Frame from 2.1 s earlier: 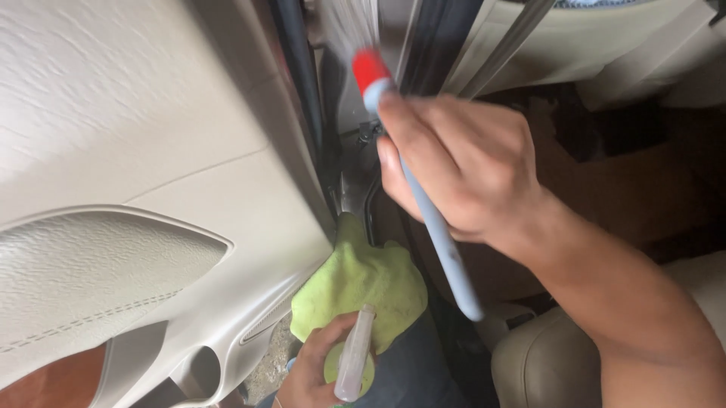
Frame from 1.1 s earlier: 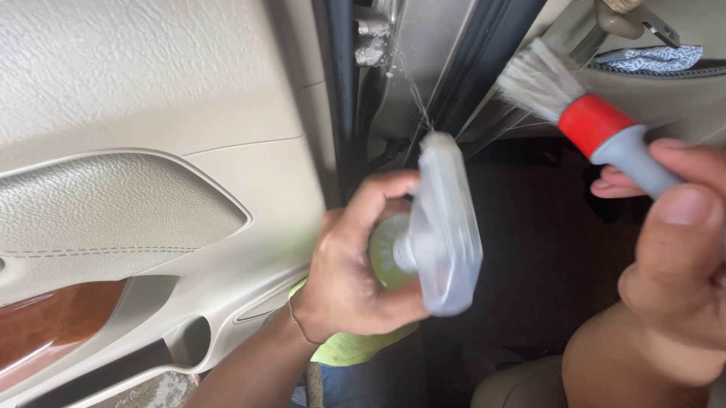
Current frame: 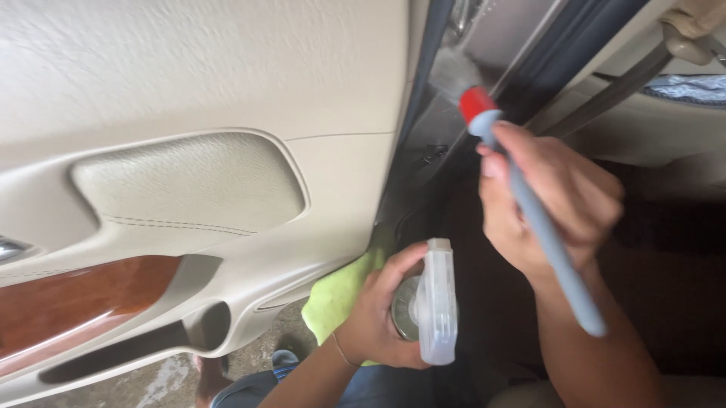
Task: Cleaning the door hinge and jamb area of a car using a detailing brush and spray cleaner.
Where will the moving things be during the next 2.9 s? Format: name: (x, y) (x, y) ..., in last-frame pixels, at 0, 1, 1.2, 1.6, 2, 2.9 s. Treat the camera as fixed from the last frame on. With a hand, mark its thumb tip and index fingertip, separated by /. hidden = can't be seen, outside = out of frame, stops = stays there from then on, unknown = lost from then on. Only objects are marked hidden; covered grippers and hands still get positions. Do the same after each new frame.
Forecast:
gray detailing brush with red collar: (520, 190) (486, 180) (552, 165) (596, 147) (564, 32) (498, 166)
spray bottle with translucent trigger head: (424, 306) (413, 308) (408, 305) (414, 312) (402, 318) (411, 323)
left hand: (436, 354)/(426, 246) (430, 349)/(414, 245) (427, 352)/(411, 246) (424, 362)/(423, 250) (419, 365)/(411, 256) (425, 369)/(424, 258)
right hand: (491, 153)/(493, 134) (466, 152)/(467, 136) (525, 155)/(538, 120) (540, 87)/(537, 53) (487, 15)/(504, 25) (467, 108)/(480, 104)

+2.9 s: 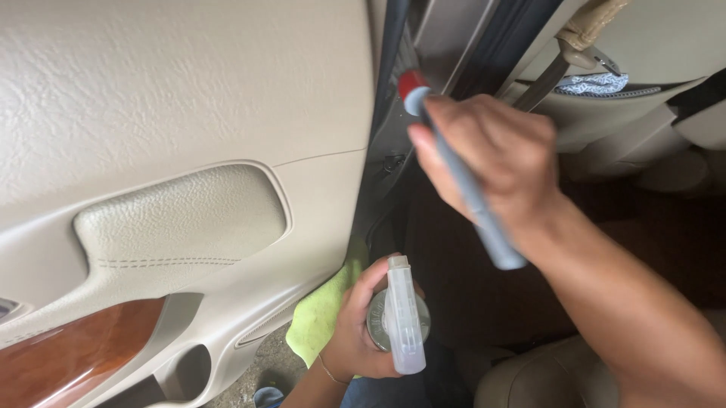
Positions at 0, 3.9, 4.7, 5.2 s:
gray detailing brush with red collar: (454, 164) (482, 252) (494, 252) (484, 235)
spray bottle with translucent trigger head: (399, 318) (466, 267) (440, 260) (430, 263)
right hand: (421, 119)/(431, 115) (459, 267)/(462, 232) (462, 310)/(483, 245) (457, 311)/(471, 247)

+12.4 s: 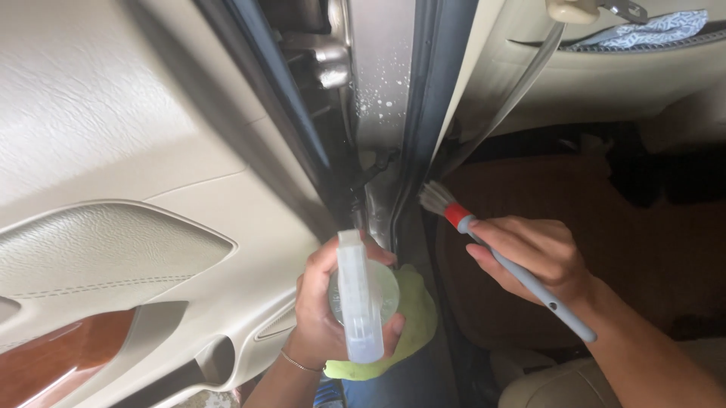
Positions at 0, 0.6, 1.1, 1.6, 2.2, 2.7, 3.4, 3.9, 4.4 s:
gray detailing brush with red collar: (507, 261) (446, 239) (375, 227) (411, 208) (377, 226) (401, 225) (439, 196) (453, 167) (469, 242)
spray bottle with translucent trigger head: (362, 297) (355, 326) (371, 341) (362, 343) (351, 340) (351, 342) (364, 342) (360, 349) (256, 360)
left hand: (405, 314)/(357, 238) (393, 346)/(343, 273) (408, 358)/(358, 288) (387, 357)/(355, 288) (367, 367)/(352, 283) (372, 370)/(356, 286) (376, 372)/(375, 291) (381, 373)/(365, 296) (306, 378)/(237, 301)
right hand: (469, 240)/(474, 226) (410, 231)/(407, 202) (353, 204)/(352, 183) (361, 175)/(361, 155) (386, 164)/(391, 193) (376, 198)/(382, 184) (396, 177)/(398, 166) (410, 150)/(412, 149) (452, 240)/(439, 252)

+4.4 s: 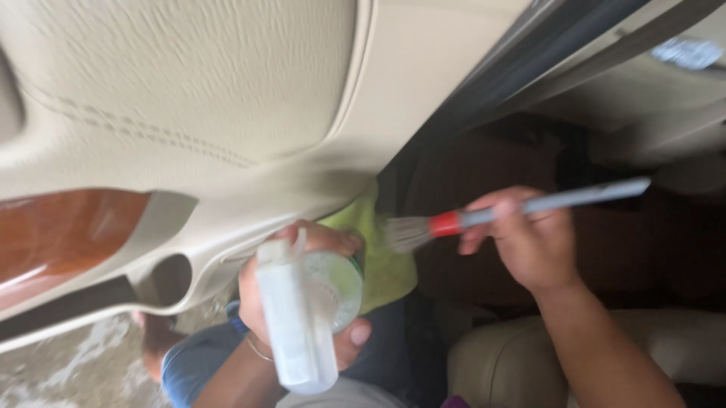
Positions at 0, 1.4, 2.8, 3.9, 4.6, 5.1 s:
gray detailing brush with red collar: (510, 211) (448, 172) (398, 186) (361, 196) (379, 163) (517, 164)
spray bottle with translucent trigger head: (309, 304) (340, 301) (301, 293) hidden hidden (318, 282)
left hand: (362, 328)/(291, 230) (379, 324)/(335, 234) (253, 298)/(279, 305) unknown
right hand: (497, 206)/(469, 214) (428, 159)/(425, 146) (391, 185)/(377, 183) (368, 207)/(363, 204) (381, 182)/(381, 179) (501, 152)/(509, 125)

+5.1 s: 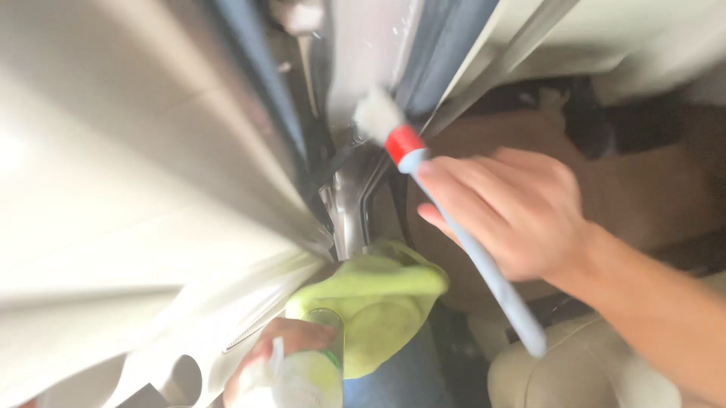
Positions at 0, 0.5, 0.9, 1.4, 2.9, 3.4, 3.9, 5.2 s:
gray detailing brush with red collar: (448, 215) (387, 201) (468, 169) (626, 69) (448, 113) (499, 92) (483, 105) (683, 21)
spray bottle with translucent trigger head: (301, 374) outside outside (336, 406) (350, 315) (332, 318) (351, 320) (383, 328)
left hand: (292, 377)/(320, 344) outside/(263, 342) outside/(287, 337) outside/(316, 323) (365, 329)/(351, 266) (322, 309)/(336, 279) (366, 323)/(344, 265) (428, 329)/(355, 270)
right hand: (425, 208)/(426, 173) (346, 200)/(371, 147) (430, 120)/(427, 75) (567, 30)/outside (414, 74)/(412, 40) (467, 59)/(439, 26) (428, 69)/(403, 44) outside

